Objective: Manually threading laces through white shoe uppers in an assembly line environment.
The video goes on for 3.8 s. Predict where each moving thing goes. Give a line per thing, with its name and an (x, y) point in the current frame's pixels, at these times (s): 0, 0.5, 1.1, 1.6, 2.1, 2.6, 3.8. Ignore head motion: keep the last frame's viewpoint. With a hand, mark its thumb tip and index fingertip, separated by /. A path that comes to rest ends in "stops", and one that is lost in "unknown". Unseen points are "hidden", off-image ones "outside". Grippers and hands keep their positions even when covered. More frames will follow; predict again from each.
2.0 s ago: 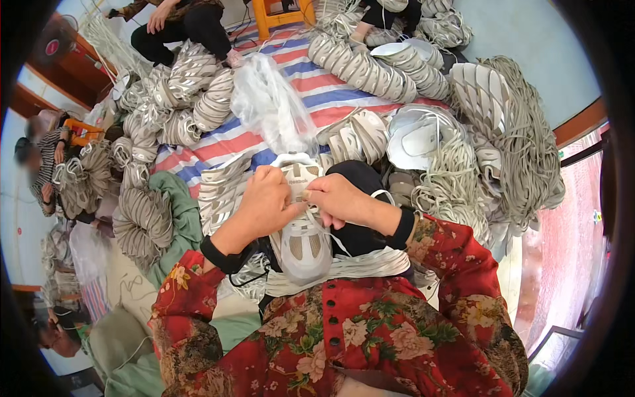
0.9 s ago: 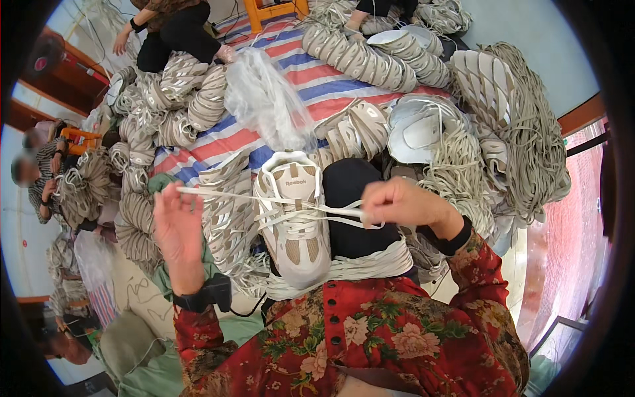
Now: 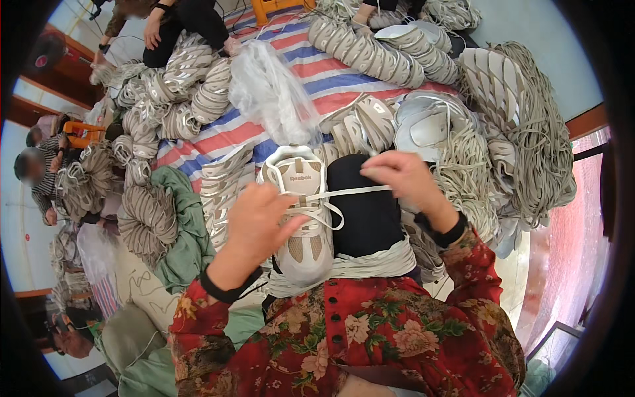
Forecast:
left hand: (296, 219)/(292, 202) (299, 221)/(291, 214) (273, 206)/(264, 208) (271, 210)/(266, 208) (176, 170)/(179, 164) (200, 211)/(203, 204) (281, 205)/(280, 218)
right hand: (372, 173)/(369, 173) (360, 169)/(359, 169) (376, 201)/(368, 195) (345, 190)/(339, 181) (339, 224)/(337, 221) (392, 203)/(391, 209) (335, 200)/(338, 201)

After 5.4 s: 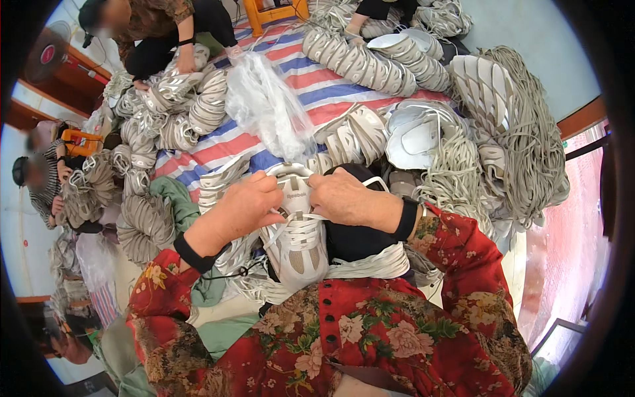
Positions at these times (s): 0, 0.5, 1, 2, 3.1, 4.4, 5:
flat off-white shoelace: (302, 224) (317, 205) (317, 211) (296, 228) (299, 213) (312, 215) (313, 217)
left hand: (275, 221)/(275, 205) (303, 217)/(309, 205) (316, 226)/(312, 220) (263, 218)/(263, 208) (276, 213)/(266, 209) (285, 203)/(288, 187) (269, 168)/(271, 187)
right hand: (320, 208)/(322, 204) (327, 131)/(321, 134) (342, 85)/(335, 87) (283, 210)/(280, 210) (434, 100)/(439, 102) (554, 38)/(551, 35) unknown

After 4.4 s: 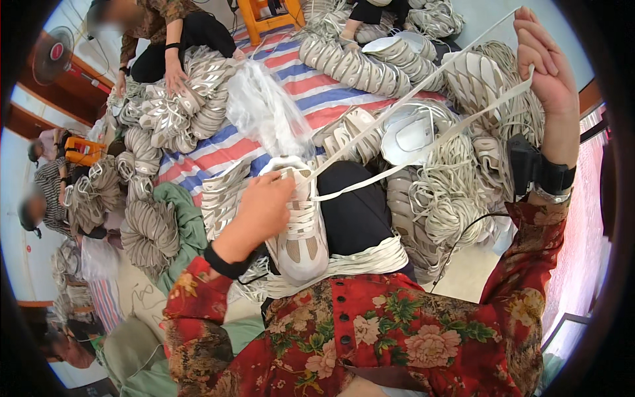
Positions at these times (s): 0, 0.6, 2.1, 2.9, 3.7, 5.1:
flat off-white shoelace: (307, 203) (303, 197) (298, 211) (298, 210) (296, 219) (296, 204)
left hand: (284, 200)/(286, 184) (267, 164)/(269, 182) (264, 210)/(267, 217) (272, 199)/(271, 200) (270, 213)/(272, 202) (216, 181)/(225, 183)
right hand: (531, 20)/(526, 17) (567, 47)/(560, 42) (321, 196)/(324, 195) (326, 196)/(321, 193) (314, 203)/(319, 198) (379, 155)/(381, 153)

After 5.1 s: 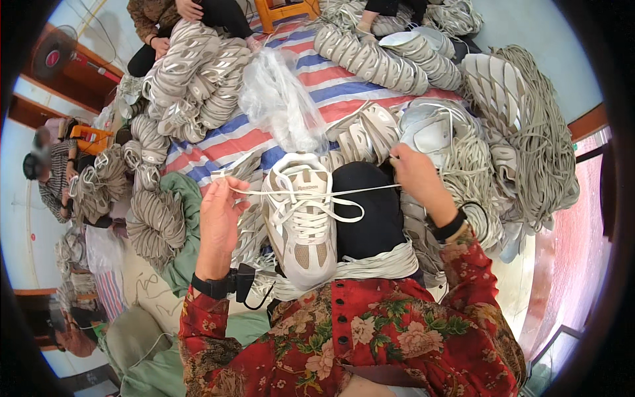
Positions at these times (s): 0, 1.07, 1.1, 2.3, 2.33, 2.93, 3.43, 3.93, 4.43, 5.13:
left hand: (224, 180)/(233, 182) (256, 188)/(260, 187) (262, 191)/(266, 191) (269, 198)/(276, 204) (269, 198)/(276, 204) (276, 194)/(276, 202) (283, 196)/(275, 197) (282, 195)/(278, 195) (283, 193)/(277, 203) (267, 208)/(269, 221)
right hand: (395, 157)/(398, 155) (335, 192)/(333, 193) (336, 192)/(334, 192) (327, 112)/(329, 112) (333, 92)/(335, 92) (301, 194)/(285, 189) (302, 195)/(286, 189) (300, 195)/(283, 188) (300, 191)/(296, 189) (333, 199)/(341, 206)

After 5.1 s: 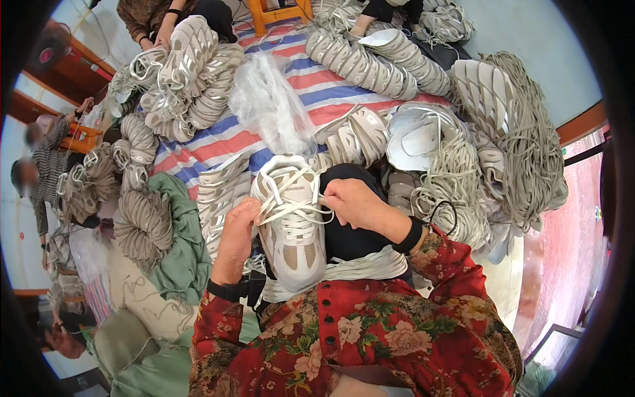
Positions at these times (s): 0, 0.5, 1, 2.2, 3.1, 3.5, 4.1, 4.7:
white and beige shoe upper: (292, 222) (282, 228) (262, 240) (251, 232) hidden hidden hidden hidden
flat off-white shoelace: (295, 212) (284, 222) (256, 234) (240, 230) hidden hidden hidden hidden
white and beige shoe upper: hidden hidden hidden (362, 186) (283, 227) (272, 241) (289, 237) (299, 236)
left hand: (257, 208)/(258, 220) (255, 221)/(244, 236) (216, 183)/(224, 179) (200, 206)/(212, 200) (242, 197)/(237, 178) (267, 220)/(229, 181) (291, 218)/(255, 175) (310, 229)/(265, 182)
right hand: (323, 199)/(330, 206) (318, 220)/(322, 218) (293, 238)/(289, 230) (325, 130)/(326, 115) (275, 168)/(280, 160) (282, 186)/(274, 165) (317, 185)/(313, 175) (339, 199)/(327, 188)

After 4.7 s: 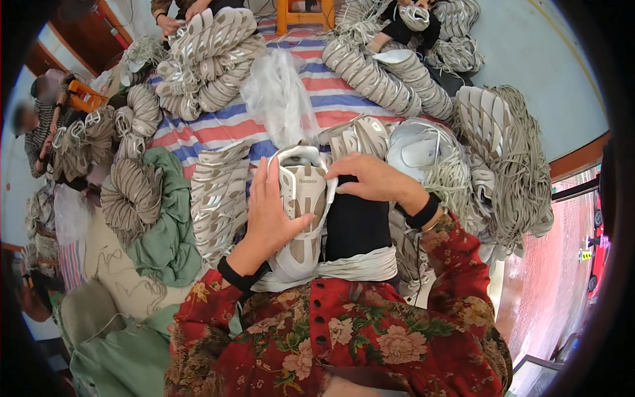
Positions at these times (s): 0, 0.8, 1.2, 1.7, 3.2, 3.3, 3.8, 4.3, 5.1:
flat off-white shoelace: hidden (325, 264) (342, 227) (317, 216) (339, 220) (337, 221) (308, 224) (308, 224) (302, 224)
left hand: (306, 214)/(272, 159) (304, 250)/(310, 227) (257, 262)/(262, 266) (312, 219)/(310, 218) (295, 205)/(277, 160) (300, 206)/(277, 157) (285, 199)/(274, 159) (286, 200)/(295, 175) (285, 200)/(292, 178)
right hand: (339, 189)/(329, 176) (340, 269)/(340, 265) (425, 202)/(430, 208) (328, 214)/(320, 206) (325, 183)/(328, 182) (314, 178)/(317, 177) (323, 224)/(319, 222) (318, 216)/(320, 216) (308, 223)/(310, 222)

